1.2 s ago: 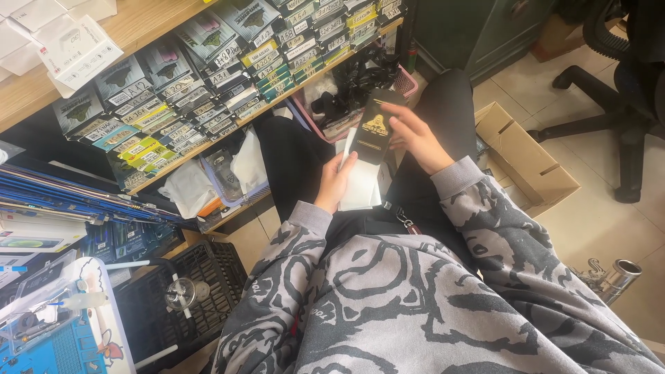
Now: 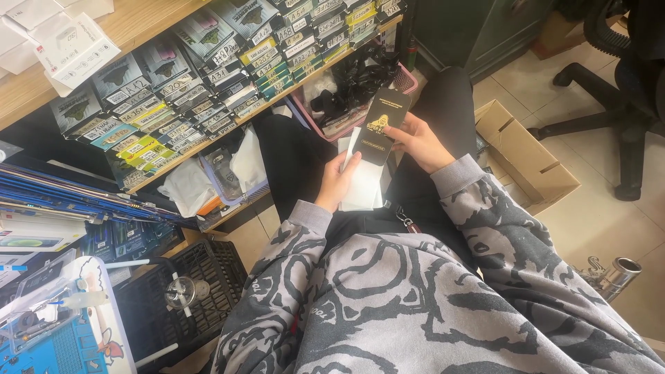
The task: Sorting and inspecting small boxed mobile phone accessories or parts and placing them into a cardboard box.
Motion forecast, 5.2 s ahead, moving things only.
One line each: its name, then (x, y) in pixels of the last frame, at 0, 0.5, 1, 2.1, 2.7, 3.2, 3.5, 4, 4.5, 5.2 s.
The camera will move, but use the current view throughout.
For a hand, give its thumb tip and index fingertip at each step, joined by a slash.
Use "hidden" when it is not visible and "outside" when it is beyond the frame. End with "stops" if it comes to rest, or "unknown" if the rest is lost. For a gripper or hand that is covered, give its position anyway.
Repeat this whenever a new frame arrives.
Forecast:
black card with gold logo: (380, 127) (380, 128) (398, 105) (371, 131) hidden hidden hidden hidden hidden hidden
single white translucent sleeve: (363, 182) (362, 181) (366, 176) (364, 177) (362, 175) (390, 145) (510, 89) hidden hidden hidden
left hand: (364, 150)/(363, 150) (356, 150)/(359, 153) (363, 153)/(361, 154) (363, 155)/(367, 154) (359, 150)/(363, 151) (352, 148)/(368, 149) (358, 151)/(371, 155) (358, 152)/(374, 152) (360, 154)/(374, 152) (359, 160)/(352, 140)
right hand: (380, 128)/(380, 116) (381, 131)/(380, 123) (399, 109)/(400, 103) (383, 132)/(384, 112) (376, 149)/(369, 140) (411, 116)/(408, 101) (545, 105)/(546, 96) (513, 188)/(518, 188) (499, 199)/(508, 200) (400, 103)/(396, 100)

